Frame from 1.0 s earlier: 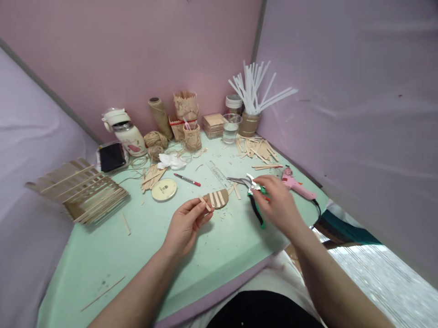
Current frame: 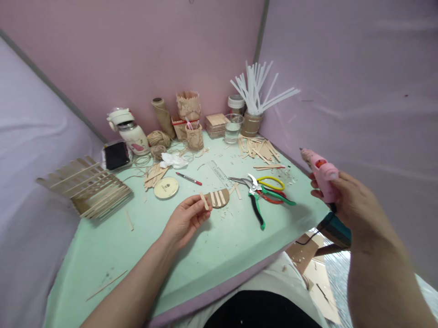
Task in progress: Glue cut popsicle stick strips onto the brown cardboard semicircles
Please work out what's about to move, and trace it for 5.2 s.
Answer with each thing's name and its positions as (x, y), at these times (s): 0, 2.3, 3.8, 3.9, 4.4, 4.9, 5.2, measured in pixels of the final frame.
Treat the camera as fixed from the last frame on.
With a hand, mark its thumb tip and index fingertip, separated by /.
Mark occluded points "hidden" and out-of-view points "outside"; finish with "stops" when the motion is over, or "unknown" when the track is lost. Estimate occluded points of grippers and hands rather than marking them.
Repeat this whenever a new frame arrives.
pink hot glue gun: (324, 175) (243, 217) hidden (301, 184) (297, 189) (297, 196) (297, 196)
short cut popsicle stick strip: (205, 202) (205, 208) (194, 196) (193, 195) (182, 190) (198, 200) (199, 204)
left hand: (207, 200)/(207, 198) (207, 206)/(208, 205) (193, 194)/(194, 194) (193, 193)/(194, 193) (183, 187)/(183, 188) (201, 203)/(196, 192) (201, 206)/(198, 194)
right hand: (324, 173)/(315, 176) (244, 226)/(232, 229) unknown

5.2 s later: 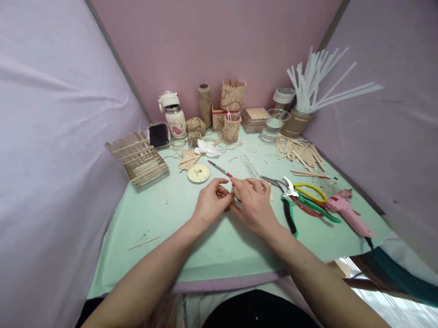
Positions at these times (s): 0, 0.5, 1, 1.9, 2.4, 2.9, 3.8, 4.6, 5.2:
short cut popsicle stick strip: (231, 193) (231, 197) (227, 200) (227, 203) (227, 202) (227, 202) hidden hidden (227, 203)
left hand: (233, 195)/(231, 183) (222, 212)/(224, 193) (224, 208)/(223, 201) (221, 211)/(222, 201) stops
right hand: (234, 197)/(229, 179) (233, 202)/(232, 180) (229, 206)/(227, 184) (228, 208)/(225, 187) (229, 208)/(226, 191) (228, 208)/(225, 190) (236, 211)/(223, 206) (234, 210)/(223, 205) (243, 206)/(230, 198)

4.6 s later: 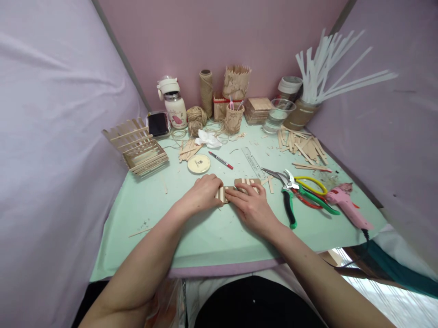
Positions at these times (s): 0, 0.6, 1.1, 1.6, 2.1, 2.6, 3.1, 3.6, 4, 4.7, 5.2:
short cut popsicle stick strip: (270, 185) (270, 185) (270, 185) (270, 185) (270, 185) (270, 185) (270, 185) (270, 185) (270, 185) (241, 191) (244, 201)
right hand: (234, 201)/(223, 196) (243, 196)/(230, 189) (244, 196)/(234, 192) (243, 197)/(233, 194) (243, 196)/(234, 194) (250, 194)/(241, 195) (276, 194)/(267, 195) (290, 191)/(282, 191) (288, 190)/(279, 191) (246, 197)/(242, 202) (264, 199)/(264, 194)

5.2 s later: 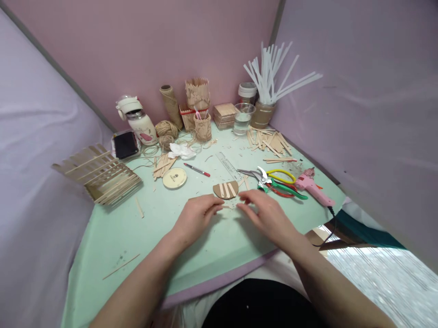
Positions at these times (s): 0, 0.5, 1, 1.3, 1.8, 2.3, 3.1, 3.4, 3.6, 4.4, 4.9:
green and black handled shears: (266, 184) (266, 183) (237, 205) (231, 208) (229, 210) (229, 210) (242, 218) (243, 220) (243, 220) (251, 217) (246, 221)
short cut popsicle stick strip: (225, 207) (212, 194) (213, 194) (212, 193) (209, 192) (210, 193) (221, 198) (221, 199) (222, 200) (226, 203) (223, 200)
left hand: (219, 205)/(225, 206) (216, 192)/(215, 192) (219, 192)/(217, 193) (218, 193)/(218, 194) (218, 194)/(218, 194) (218, 196)/(218, 195) (226, 204)/(230, 203) (226, 206)/(231, 206) (227, 206)/(232, 206) (229, 204)/(230, 206) (228, 207)/(233, 209)
right hand: (240, 203)/(239, 198) (264, 201)/(279, 179) (244, 224)/(236, 198) (239, 225)/(232, 199) (235, 225)/(230, 200) (236, 225)/(229, 203) (249, 237)/(240, 211) (250, 238)/(242, 210) (250, 239)/(242, 213) (258, 236)/(247, 212) (255, 240)/(245, 217)

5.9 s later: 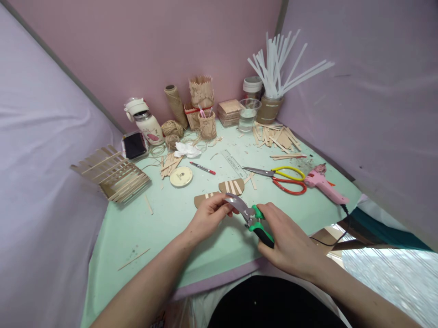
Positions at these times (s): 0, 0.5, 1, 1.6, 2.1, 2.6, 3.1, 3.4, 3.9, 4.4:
green and black handled shears: (253, 219) (265, 207) (255, 218) (255, 219) (254, 219) (254, 219) (254, 219) (255, 221) (249, 215) (245, 216)
left hand: (235, 203)/(239, 207) (236, 199)/(238, 202) (233, 202)/(237, 206) (231, 203)/(236, 209) (231, 204)/(235, 210) (231, 204)/(235, 209) (232, 204)/(235, 210) (234, 203)/(233, 212) (233, 196)/(233, 197) (233, 198)/(232, 199)
right hand: (263, 237)/(252, 217) (271, 230)/(258, 211) (268, 238)/(255, 215) (267, 238)/(255, 216) (266, 238)/(254, 216) (266, 240)/(253, 217) (266, 239)/(254, 221) (269, 237)/(258, 224) (259, 234)/(250, 213) (252, 234)/(246, 211)

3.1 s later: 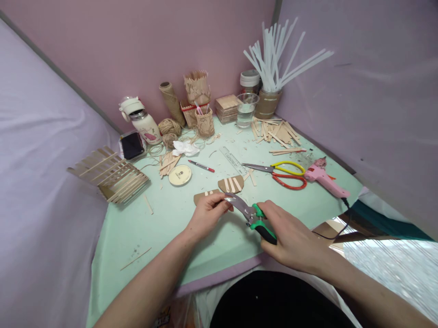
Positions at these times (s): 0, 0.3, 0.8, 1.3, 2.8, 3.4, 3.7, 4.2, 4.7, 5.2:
green and black handled shears: (254, 216) (255, 217) (249, 211) (244, 213) (246, 214) (245, 214) (246, 216) (248, 212) stops
left hand: (231, 201)/(235, 208) (233, 200)/(233, 209) (232, 194)/(232, 195) (231, 196)/(230, 196) (231, 199)/(235, 200) (231, 197)/(234, 200) (232, 197)/(232, 200) (231, 197)/(234, 197) (232, 199)/(234, 201) (233, 200)/(236, 203)
right hand: (266, 235)/(254, 218) (269, 233)/(258, 221) (259, 230)/(249, 210) (252, 231)/(245, 208) (254, 233)/(247, 216) (253, 234)/(247, 218) (253, 232)/(246, 216) (258, 231)/(248, 213) (259, 233)/(250, 216) (261, 233)/(253, 220)

